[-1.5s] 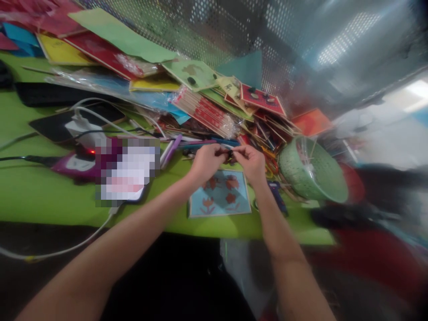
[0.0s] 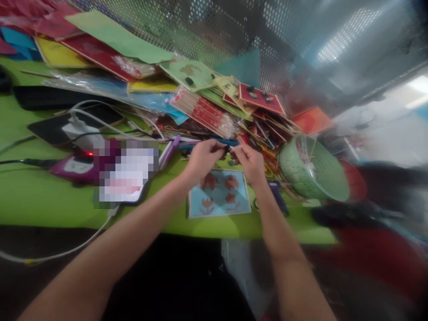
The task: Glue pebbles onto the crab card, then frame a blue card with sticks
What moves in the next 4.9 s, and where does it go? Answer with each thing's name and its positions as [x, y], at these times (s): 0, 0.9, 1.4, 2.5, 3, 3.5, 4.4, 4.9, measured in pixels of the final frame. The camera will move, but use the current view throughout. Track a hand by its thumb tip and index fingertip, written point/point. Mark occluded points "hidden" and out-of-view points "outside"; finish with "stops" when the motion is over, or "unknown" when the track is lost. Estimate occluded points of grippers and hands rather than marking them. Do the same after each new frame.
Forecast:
left hand: [225, 151]/[227, 151] [226, 154]/[228, 155] [227, 156]/[230, 156] [229, 154]/[231, 155] [227, 155]/[229, 156] [228, 153]/[230, 154] [233, 153]/[230, 152] [232, 154]/[233, 154]
right hand: [234, 149]/[232, 155] [233, 150]/[236, 163] [235, 153]/[238, 163] [235, 151]/[239, 162] [233, 153]/[235, 161] [234, 150]/[234, 162] [236, 152]/[237, 162] [234, 148]/[238, 161]

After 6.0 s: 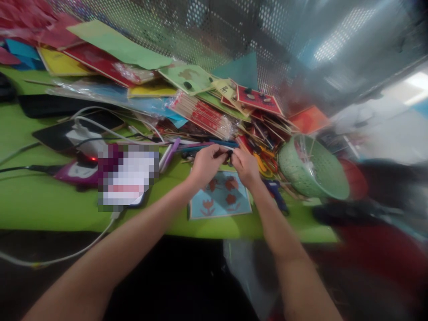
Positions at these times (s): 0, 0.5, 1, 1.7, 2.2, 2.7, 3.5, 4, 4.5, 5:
black pebble: [229, 153] [229, 153] [228, 151] [224, 146] [221, 143] [219, 142] [220, 142] [237, 164] [230, 186] [233, 183]
left hand: [227, 156]/[229, 156] [227, 155]/[229, 155] [227, 153]/[227, 152] [224, 149]/[223, 147] [220, 146]/[219, 144] [219, 145]/[217, 143] [219, 145]/[218, 142] [235, 167]/[238, 164] [228, 185]/[230, 184] [235, 186]/[234, 178]
right hand: [231, 154]/[236, 163] [232, 153]/[235, 163] [233, 157]/[236, 165] [236, 151]/[233, 151] [270, 274]/[253, 259] [225, 187]/[221, 188] [252, 267]/[254, 270] [248, 187]/[247, 180] [233, 185]/[235, 184] [237, 184]/[237, 187]

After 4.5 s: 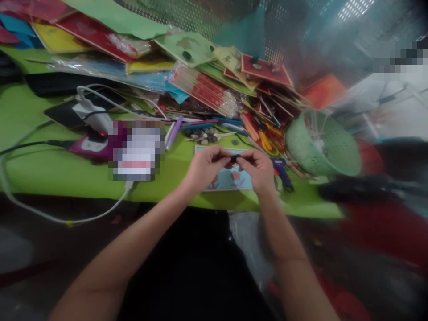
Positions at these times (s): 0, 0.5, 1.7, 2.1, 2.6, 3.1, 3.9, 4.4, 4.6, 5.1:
black pebble: [233, 160] [236, 157] [221, 134] [218, 137] [215, 134] stops
blue hot glue gun: [280, 168] [280, 168] hidden [303, 157] [269, 129] [252, 139] [245, 142] stops
left hand: [232, 159]/[233, 158] [238, 159]/[237, 152] [220, 133]/[215, 132] [217, 135]/[212, 135] [213, 132]/[208, 134] [211, 131]/[206, 133] [209, 133]/[207, 133] stops

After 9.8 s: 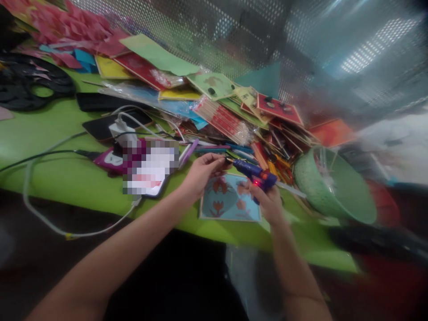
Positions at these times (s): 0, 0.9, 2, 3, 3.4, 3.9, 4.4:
black pebble: [226, 159] [226, 158] [225, 159] [225, 162] [223, 178] [217, 202] [216, 203]
blue hot glue gun: [257, 175] [258, 174] [279, 169] [283, 169] [287, 171] [294, 174] [300, 175]
left hand: [227, 158]/[224, 160] [225, 157]/[222, 159] [224, 157]/[217, 160] [222, 162]/[224, 158] [224, 180]/[225, 173] [221, 204]/[224, 200] [221, 207]/[222, 203]
right hand: [248, 184]/[248, 193] [251, 183]/[250, 191] [279, 179]/[266, 190] [285, 180]/[268, 191] [291, 181]/[271, 189] [294, 180]/[274, 191] [300, 182]/[279, 192]

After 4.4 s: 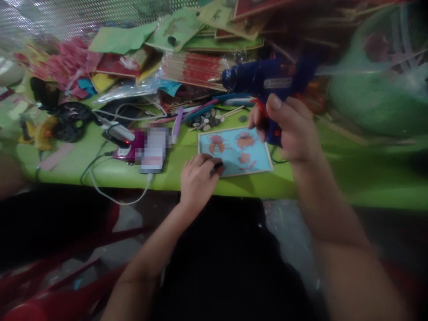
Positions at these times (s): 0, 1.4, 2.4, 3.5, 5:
blue hot glue gun: [273, 80] [274, 78] [268, 80] [278, 71] [272, 81]
left hand: [221, 166]/[222, 162] [214, 179]/[220, 169] [218, 181]/[224, 167] [205, 149]/[209, 143] [217, 100]/[219, 93]
right hand: [267, 90]/[259, 124] [267, 90]/[257, 122] [267, 91]/[255, 119] [279, 83]/[261, 109] [267, 94]/[260, 108]

